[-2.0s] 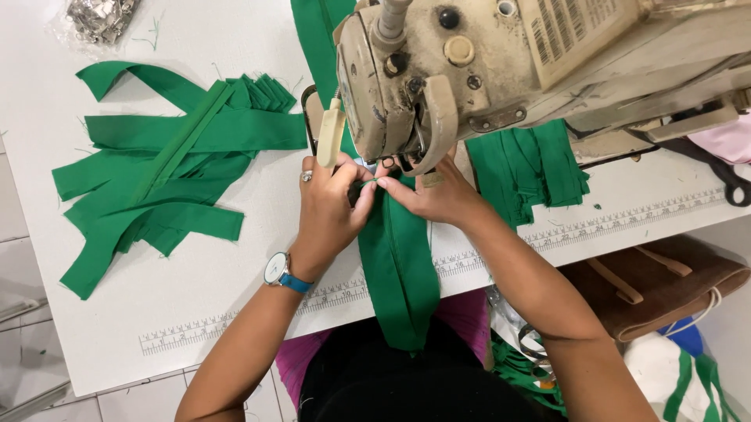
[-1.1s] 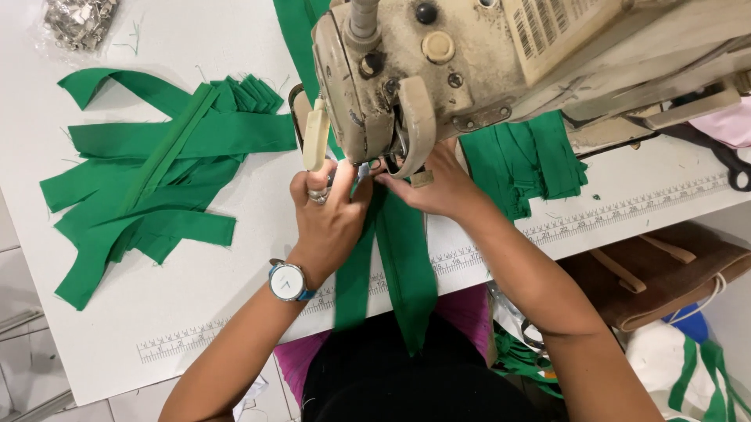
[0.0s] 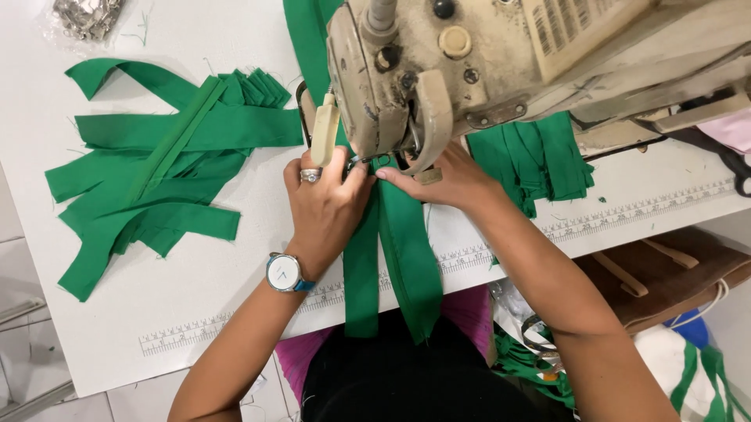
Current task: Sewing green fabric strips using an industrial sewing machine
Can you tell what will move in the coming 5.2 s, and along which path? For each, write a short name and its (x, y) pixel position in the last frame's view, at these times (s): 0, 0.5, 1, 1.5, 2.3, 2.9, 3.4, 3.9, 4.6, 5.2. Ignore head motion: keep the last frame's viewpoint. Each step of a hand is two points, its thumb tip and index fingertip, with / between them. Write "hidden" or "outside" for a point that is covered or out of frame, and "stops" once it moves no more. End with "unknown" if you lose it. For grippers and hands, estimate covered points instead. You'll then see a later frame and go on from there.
green fabric strip with zipper: (408, 252) (412, 249) (412, 248) (412, 249) (412, 243) (417, 245) (407, 227) (407, 224) (412, 217) (408, 215)
plain green fabric strip: (361, 264) (361, 259) (361, 258) (362, 261) (366, 258) (369, 261) (360, 257) (358, 247) (378, 248) (372, 221)
left hand: (370, 168)/(363, 162) (367, 171)/(355, 163) (368, 172)/(353, 161) (369, 170)/(355, 158) (369, 167)/(359, 153) (372, 175)/(359, 160) (363, 201)/(383, 187) (363, 189)/(373, 187) (377, 192)/(376, 191) (360, 174)/(374, 169)
right hand: (389, 180)/(405, 134) (373, 169)/(386, 127) (374, 170)/(388, 134) (378, 167)/(394, 126) (642, 122)/(638, 129) (468, 219)/(464, 218) (380, 241)/(371, 236) (380, 241)/(378, 219) (393, 245)/(403, 237) (386, 229)/(396, 205)

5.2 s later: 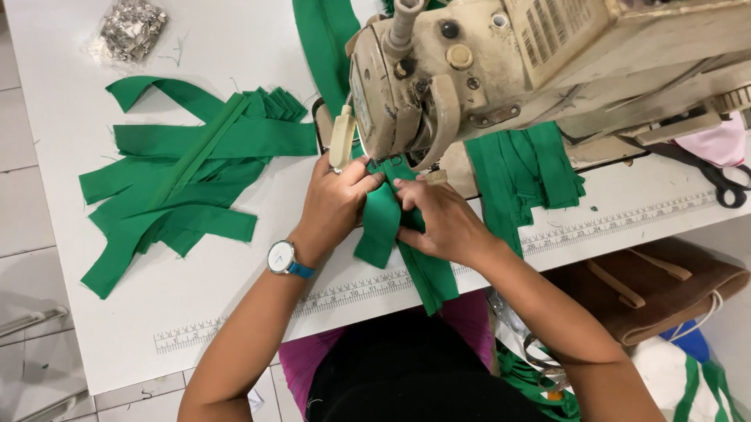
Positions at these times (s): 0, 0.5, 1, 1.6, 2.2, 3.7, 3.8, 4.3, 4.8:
green fabric strip with zipper: (413, 217) (412, 203) (412, 201) (406, 187) (413, 194) (406, 181) (407, 181) (408, 189) (402, 179)
plain green fabric strip: (379, 223) (394, 241) (394, 241) (387, 224) (401, 232) (389, 207) (391, 208) (377, 184) (373, 172)
left hand: (369, 179)/(382, 175) (381, 197)/(392, 187) (391, 209)/(390, 206) (377, 180)/(380, 179) (390, 201)/(398, 193) (391, 185)/(389, 188) (394, 191)/(394, 192) (391, 212)/(385, 211) (387, 199)/(383, 195)
right hand: (392, 230)/(402, 208) (411, 217)/(394, 224) (406, 253)/(412, 247) (403, 228)/(410, 219) (407, 224)/(405, 229) (396, 232)/(408, 230) (397, 239)/(406, 233) (403, 251)/(405, 241) (399, 234)/(404, 229)

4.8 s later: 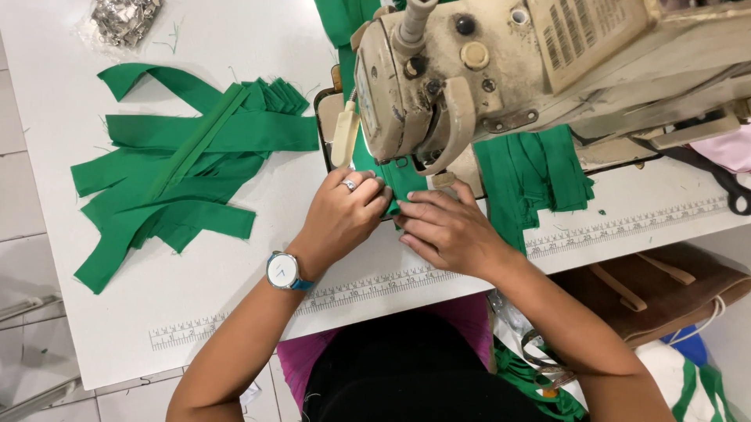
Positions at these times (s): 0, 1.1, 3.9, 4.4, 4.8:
green fabric strip with zipper: (406, 178) (405, 179) (342, 45) stops
plain green fabric strip: (375, 170) (374, 166) (324, 53) stops
left hand: (390, 198)/(386, 194) (393, 215)/(383, 206) unknown
right hand: (401, 235)/(406, 230) (402, 230)/(398, 215) (411, 179)/(413, 141) stops

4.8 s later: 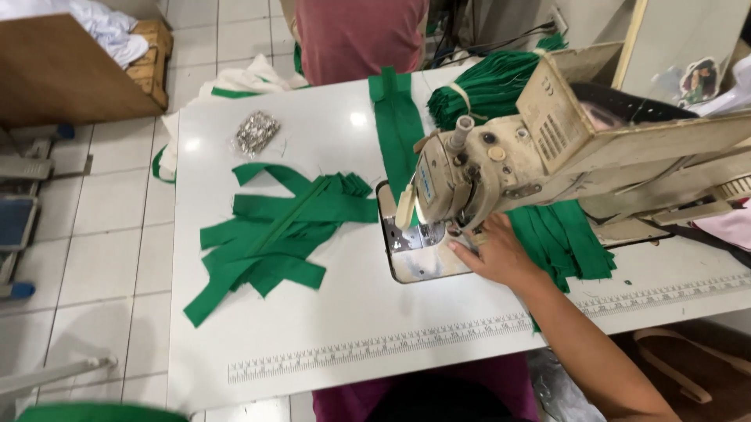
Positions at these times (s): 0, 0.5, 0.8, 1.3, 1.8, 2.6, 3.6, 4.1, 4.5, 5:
green fabric strip with zipper: hidden (371, 295) (379, 292) (379, 299) (362, 309) (442, 322) (483, 306) (474, 307) stops
green fabric strip with zipper: hidden (351, 324) (360, 318) (366, 322) (391, 323) (321, 237) (331, 265) stops
plain green fabric strip: hidden hidden hidden hidden hidden (597, 242) (590, 241) (608, 257) (544, 357) (489, 354)
right hand: (454, 245)/(455, 217) (462, 284)/(458, 276) (415, 306)/(400, 285) (427, 322)/(419, 284) (405, 350)/(392, 311) (445, 315)/(455, 297) (599, 284)/(606, 269) (664, 279)/(645, 260) (541, 378)/(568, 317) (502, 362)/(515, 347)

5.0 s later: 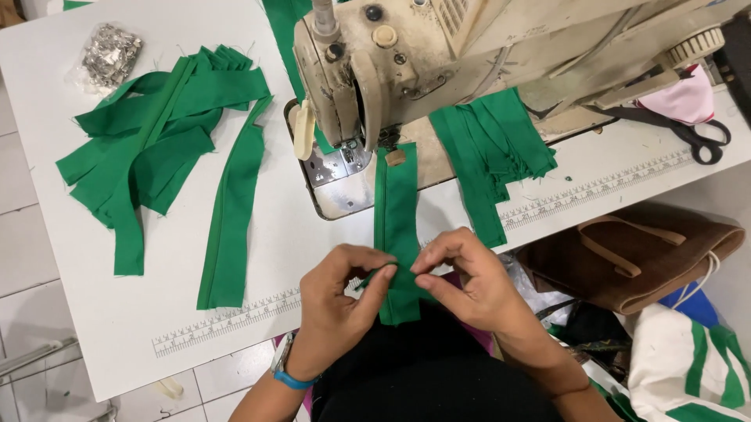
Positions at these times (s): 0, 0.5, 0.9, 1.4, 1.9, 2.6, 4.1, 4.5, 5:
plain green fabric strip: (402, 279) (388, 284) (396, 289) (398, 272) (379, 259) (362, 253) (373, 239) (361, 230) (360, 225)
left hand: (390, 268)/(379, 264) (374, 268)/(379, 267) (361, 280)/(373, 278) (361, 265)/(378, 259) (359, 253)/(367, 248) (343, 231)/(345, 218) (374, 192)/(367, 176) (356, 179)/(349, 162) (351, 173)/(345, 159)
right hand: (422, 282)/(434, 265) (557, 420)/outside (591, 359)/(618, 368) (423, 269)/(422, 251) (394, 259)/(388, 246) (375, 268)/(372, 245) (385, 214)/(380, 162) (366, 193)/(377, 154) (366, 190)/(387, 154)

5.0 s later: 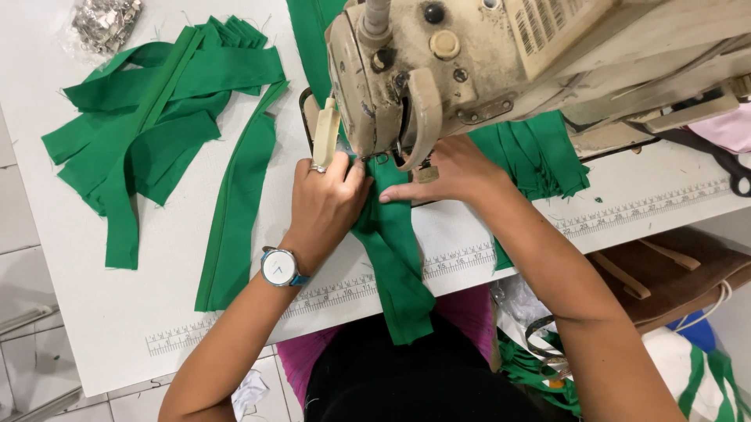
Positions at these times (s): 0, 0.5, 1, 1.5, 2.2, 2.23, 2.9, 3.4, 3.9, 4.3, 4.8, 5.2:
green fabric strip with zipper: (394, 244) (397, 245) (399, 241) (399, 241) (403, 242) (402, 242) (399, 233) (404, 220) (405, 209) (407, 204) (405, 193) (401, 184)
plain green fabric strip: (371, 234) (373, 235) (373, 231) (373, 231) (377, 231) (377, 232) (376, 233) (374, 256) (391, 251) (392, 243) (387, 231) (381, 227)
left hand: (365, 176)/(361, 161) (368, 177)/(358, 164) (370, 172)/(359, 162) (371, 172)/(359, 162) (373, 174)/(361, 158) (373, 174)/(361, 158) (360, 178)/(363, 160) (366, 197)/(378, 189) (376, 208)/(379, 210) (381, 200)/(383, 195) (374, 178)/(373, 180) (369, 172)/(372, 172)
right hand: (382, 200)/(406, 159) (375, 191)/(416, 171) (377, 189)/(404, 161) (372, 180)/(422, 175) (637, 119)/(635, 117) (637, 120)/(634, 116) (394, 251)/(400, 240) (385, 254)/(389, 257) (387, 285)/(408, 270) (390, 275)/(410, 265) (385, 257)/(405, 247) (385, 241)/(399, 238)

